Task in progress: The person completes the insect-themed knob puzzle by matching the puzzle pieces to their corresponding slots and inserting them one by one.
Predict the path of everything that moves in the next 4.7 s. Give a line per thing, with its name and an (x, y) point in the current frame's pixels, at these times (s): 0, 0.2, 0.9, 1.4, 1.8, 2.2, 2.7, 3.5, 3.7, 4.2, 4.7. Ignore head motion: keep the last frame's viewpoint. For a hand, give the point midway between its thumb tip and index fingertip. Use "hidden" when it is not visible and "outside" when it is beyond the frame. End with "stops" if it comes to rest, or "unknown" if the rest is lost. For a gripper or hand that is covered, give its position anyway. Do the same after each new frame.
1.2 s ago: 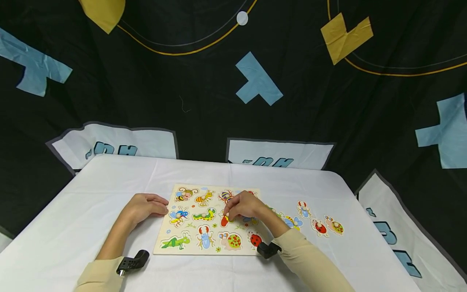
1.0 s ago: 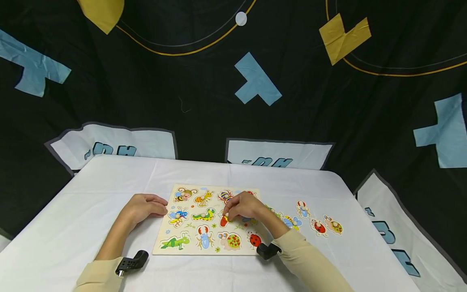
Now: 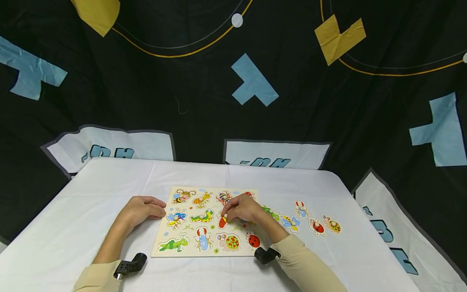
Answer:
right hand: (220, 216) (220, 215) (235, 209) (251, 210) (265, 212) (275, 214) (281, 219) (284, 224) stops

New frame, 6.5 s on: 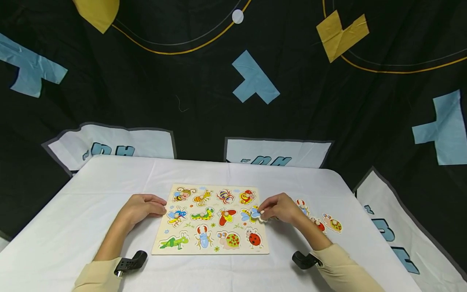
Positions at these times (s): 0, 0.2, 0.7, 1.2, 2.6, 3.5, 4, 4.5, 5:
blue-winged dragonfly puzzle piece: (259, 213) (255, 214) (250, 215) stops
right hand: (254, 213) (251, 214) (245, 215) (244, 215) (243, 216) (253, 209) (265, 208) stops

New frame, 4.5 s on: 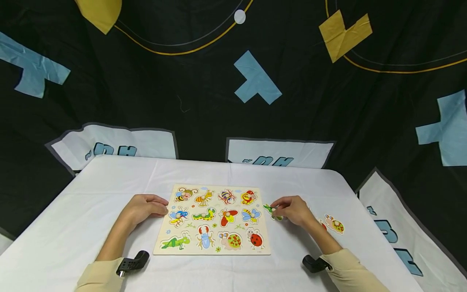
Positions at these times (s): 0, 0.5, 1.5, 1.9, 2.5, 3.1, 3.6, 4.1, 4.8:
green mantis puzzle piece: (274, 212) (273, 211) (274, 211) (272, 210) (259, 210) (245, 211) (229, 216) (211, 224) (189, 237)
right hand: (267, 210) (266, 211) (268, 210) (265, 208) (254, 207) (238, 209) (223, 214) (207, 222) (185, 235)

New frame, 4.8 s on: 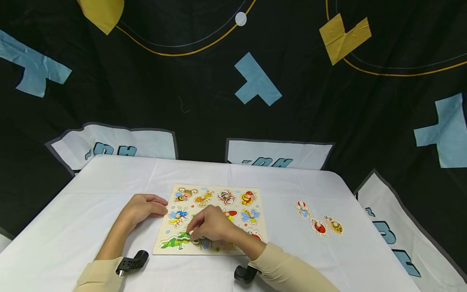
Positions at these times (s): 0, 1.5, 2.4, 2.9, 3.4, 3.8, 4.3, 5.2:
green mantis puzzle piece: (189, 237) (172, 243) stops
right hand: (185, 235) (169, 241) (169, 241) (175, 234) (196, 227) (211, 225) (222, 219) (247, 210)

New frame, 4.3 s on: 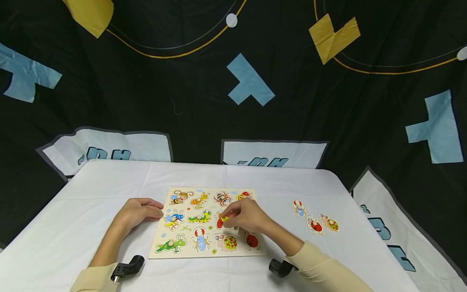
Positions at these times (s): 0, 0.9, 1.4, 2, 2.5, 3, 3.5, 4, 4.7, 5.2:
right hand: (218, 221) (243, 210) (260, 201) (275, 195) (284, 196) (290, 199) (291, 205) stops

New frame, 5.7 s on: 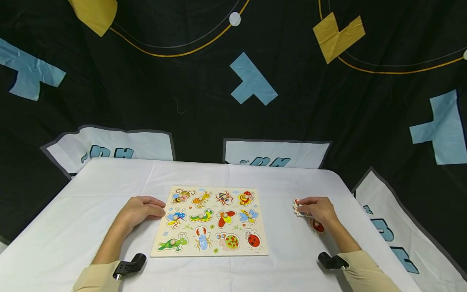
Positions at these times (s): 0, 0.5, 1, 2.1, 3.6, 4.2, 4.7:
blue and red stag beetle puzzle piece: (299, 208) (290, 208) (280, 208) (259, 211) (222, 219) (211, 225) (203, 233)
right hand: (292, 205) (284, 205) (274, 206) (251, 208) (216, 217) (205, 224) (199, 231)

